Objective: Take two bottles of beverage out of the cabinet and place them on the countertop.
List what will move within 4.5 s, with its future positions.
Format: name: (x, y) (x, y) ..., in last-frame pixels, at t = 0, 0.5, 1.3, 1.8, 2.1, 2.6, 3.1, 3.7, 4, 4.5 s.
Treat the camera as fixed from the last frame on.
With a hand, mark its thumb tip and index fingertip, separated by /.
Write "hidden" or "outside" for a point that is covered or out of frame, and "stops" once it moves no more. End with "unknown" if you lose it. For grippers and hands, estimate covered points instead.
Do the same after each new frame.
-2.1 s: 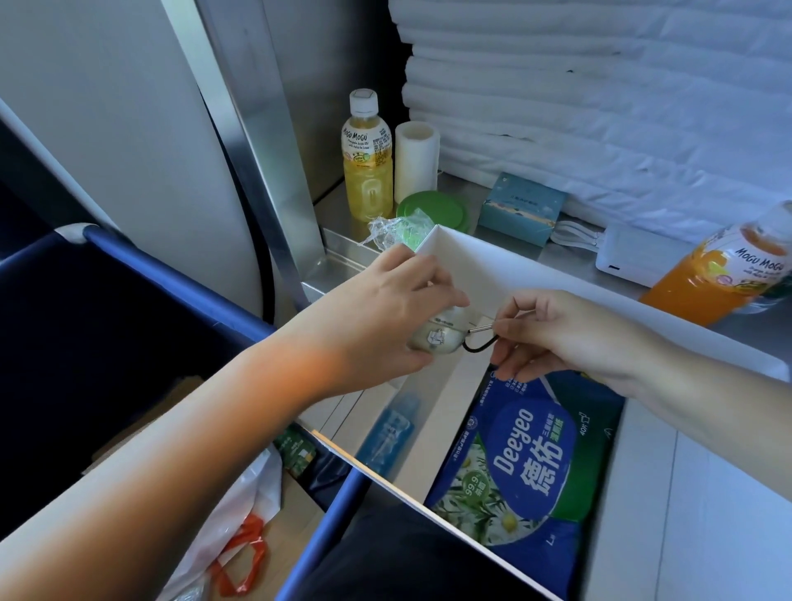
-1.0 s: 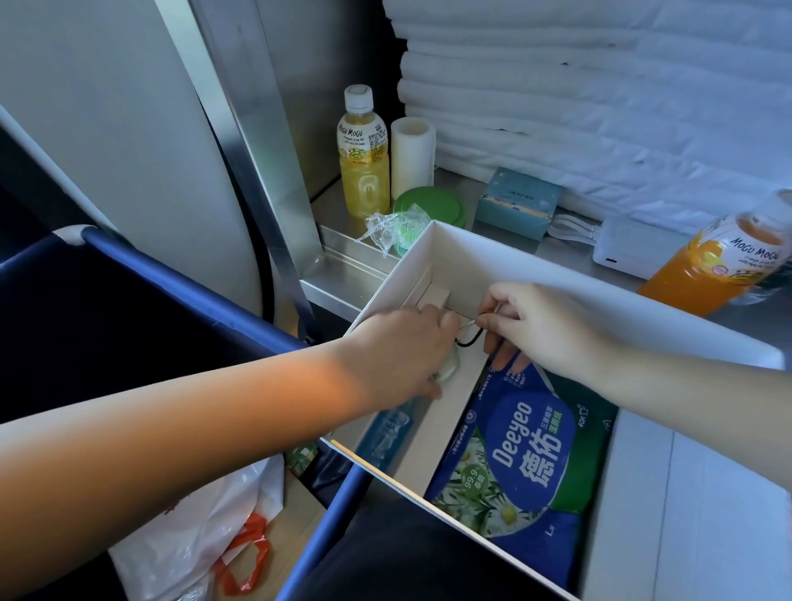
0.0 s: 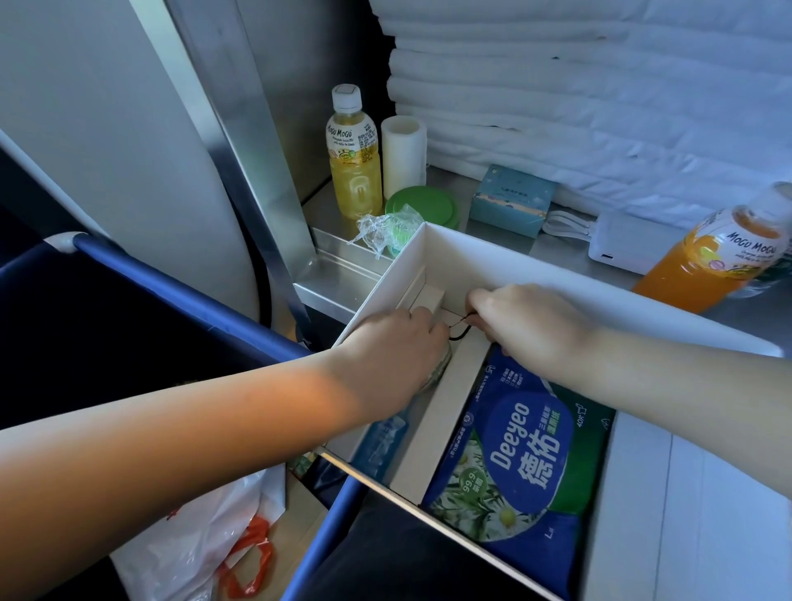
left hand: (427, 359)/(433, 330) (417, 358)/(421, 338) (417, 355)/(423, 334) (450, 332)/(468, 274) (480, 267)/(504, 197) (506, 268)/(520, 222) (498, 277)/(521, 217) (498, 278)/(520, 212) (498, 279)/(521, 213) (500, 272)/(522, 207)
right hand: (506, 317)/(488, 316) (497, 313)/(476, 318) (458, 322)/(425, 312) (498, 321)/(465, 302) (584, 301)/(557, 266) (603, 288)/(561, 263) (597, 287)/(561, 262) (600, 229)/(590, 200) (592, 198)/(591, 161) (523, 234)/(503, 192)

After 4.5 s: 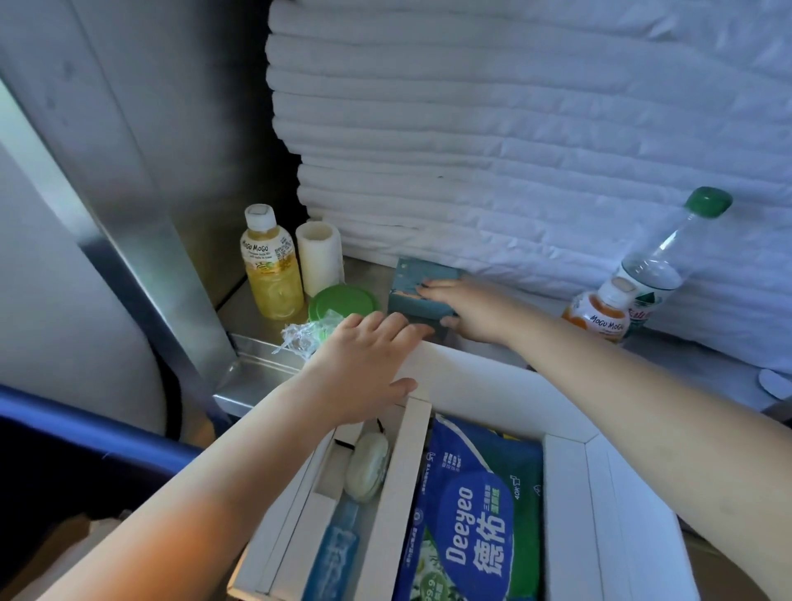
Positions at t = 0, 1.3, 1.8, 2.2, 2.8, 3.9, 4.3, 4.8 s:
small teal carton: (421, 290) (531, 314) (502, 454) stops
left hand: (426, 367)/(436, 307) (417, 371)/(432, 316) (416, 374)/(431, 317) (417, 386)/(425, 321) (464, 527)/(506, 449) (447, 411)/(463, 338) (461, 403)/(482, 337) (463, 401)/(486, 337)
right hand: (439, 318)/(416, 281) (528, 366)/(549, 315) (504, 511)/(501, 441) (492, 507)/(493, 433) (504, 487)/(511, 444) (531, 421)/(508, 358) (627, 224)/(669, 179) (662, 250)/(704, 186)

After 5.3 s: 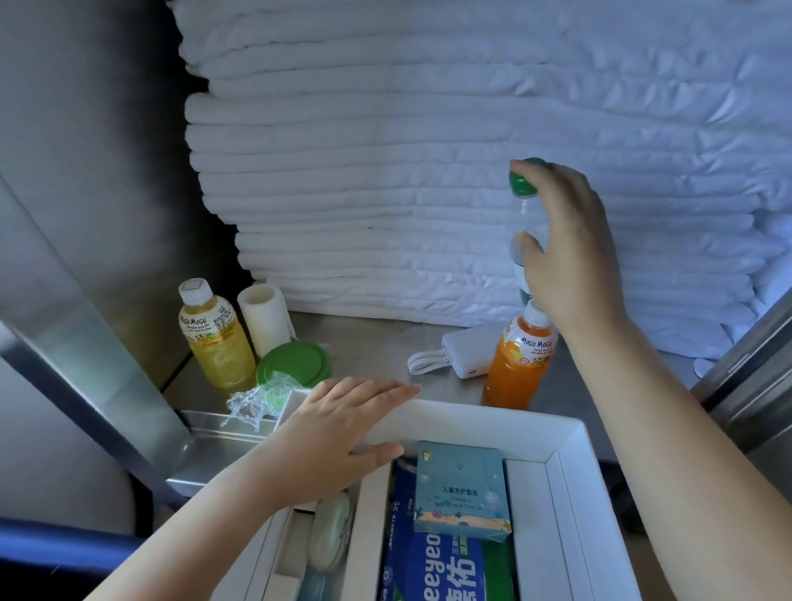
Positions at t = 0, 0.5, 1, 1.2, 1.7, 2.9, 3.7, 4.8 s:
clear water bottle with green cap: (530, 244) (441, 265) (393, 279) (391, 298) (402, 364) (434, 455) (413, 453) (422, 456)
left hand: (405, 442)/(424, 379) (404, 371)/(392, 295) (411, 328)/(372, 265) (410, 341)/(373, 288) (411, 403)/(387, 345) (399, 521)/(417, 413) (361, 488)/(382, 421) (357, 481)/(382, 425)
right hand: (530, 242)/(519, 169) (447, 242)/(457, 141) (410, 330)/(438, 225) (410, 407)/(424, 276) (427, 443)/(427, 321) (443, 487)/(474, 440) (433, 485)/(414, 435) (266, 326)/(280, 307)

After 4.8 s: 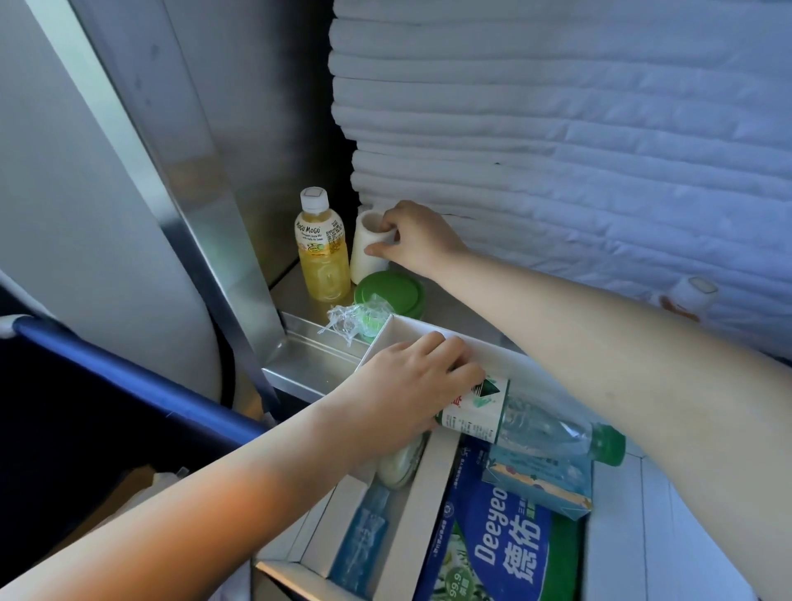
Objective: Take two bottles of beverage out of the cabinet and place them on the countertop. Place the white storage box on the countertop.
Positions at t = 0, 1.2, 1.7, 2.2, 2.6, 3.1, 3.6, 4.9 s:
white paper roll: (370, 245) (698, 445) (673, 472) (656, 491) (650, 494) (642, 489) (635, 491) (625, 504)
left hand: (437, 418)/(474, 373) (442, 426)/(481, 369) (441, 426)/(478, 367) (437, 428)/(476, 370) (430, 425)/(475, 370) (446, 423)/(490, 364) (432, 423)/(493, 373) (444, 419)/(494, 366)
right hand: (369, 251)/(384, 235) (716, 489)/(710, 408) unknown

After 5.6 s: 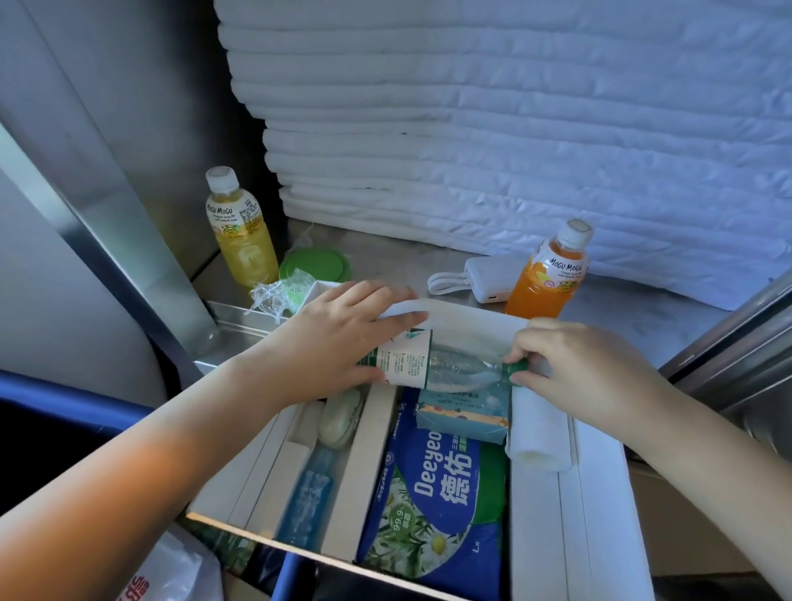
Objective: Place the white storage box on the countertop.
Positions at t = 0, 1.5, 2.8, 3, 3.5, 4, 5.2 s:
clear water bottle with green cap: (428, 359) (425, 359) hidden hidden (351, 362) stops
orange Mogu Mogu drink bottle: (549, 275) (520, 269) hidden hidden hidden hidden hidden
left hand: (382, 376)/(416, 309) (371, 351)/(413, 306) unknown
right hand: (508, 377)/(508, 369) (507, 312)/(552, 215) unknown

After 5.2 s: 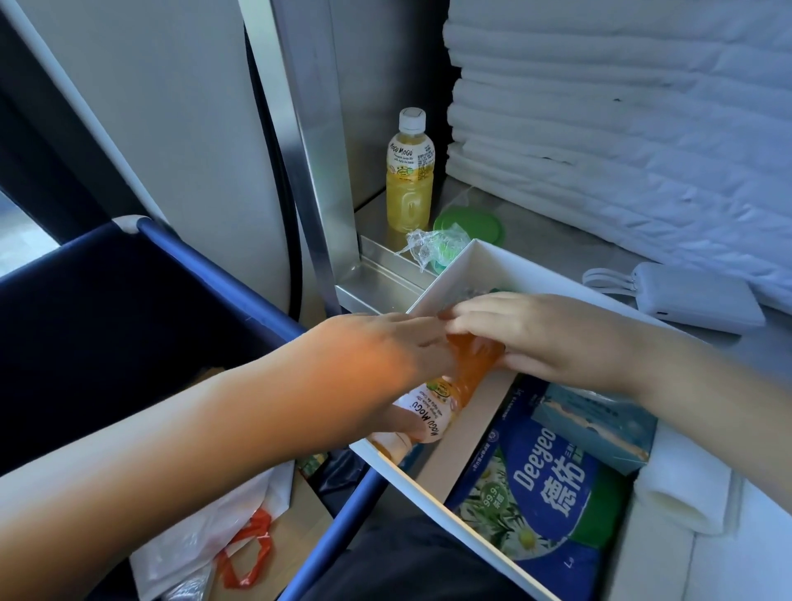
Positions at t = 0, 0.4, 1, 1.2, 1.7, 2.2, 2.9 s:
clear water bottle with green cap: (588, 390) (588, 390) (574, 374) (566, 365) (565, 363) (570, 356) (570, 356)

